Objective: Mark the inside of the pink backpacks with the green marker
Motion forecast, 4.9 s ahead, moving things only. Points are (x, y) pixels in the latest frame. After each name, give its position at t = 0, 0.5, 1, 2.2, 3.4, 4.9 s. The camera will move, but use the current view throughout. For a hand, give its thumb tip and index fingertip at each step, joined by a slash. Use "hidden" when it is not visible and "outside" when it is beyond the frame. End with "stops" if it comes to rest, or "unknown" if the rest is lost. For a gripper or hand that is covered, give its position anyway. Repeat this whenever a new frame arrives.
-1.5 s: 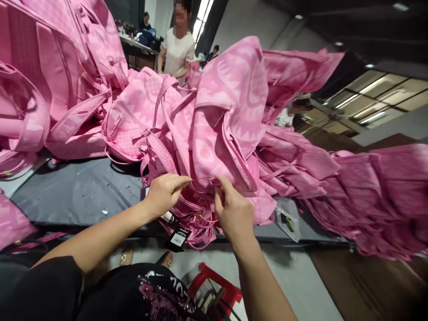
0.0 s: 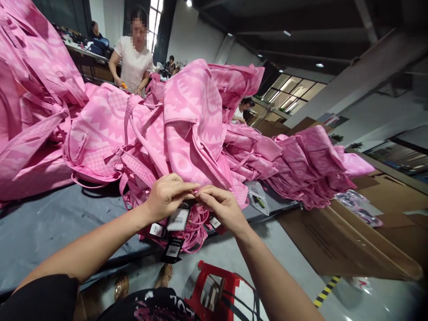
black hang tag with barcode label: (179, 218) (184, 208) (178, 208) (182, 205) (181, 207) (186, 216)
left hand: (192, 194)/(197, 191) (191, 195)/(191, 195) (188, 192)/(185, 192) (187, 194)/(189, 193) stops
right hand: (198, 195)/(194, 198) (197, 195)/(193, 197) (193, 194)/(192, 199) (192, 190)/(194, 190) (192, 186)/(198, 186) (197, 195)/(205, 194)

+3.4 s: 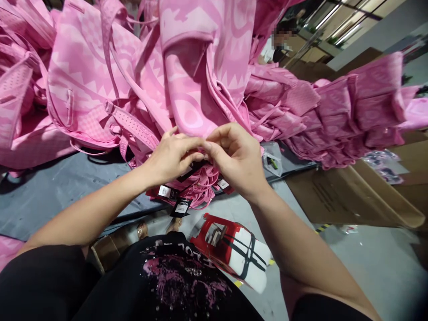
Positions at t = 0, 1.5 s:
black hang tag with barcode label: (188, 171) (195, 181)
right hand: (202, 144)/(210, 144) (210, 154)/(221, 154)

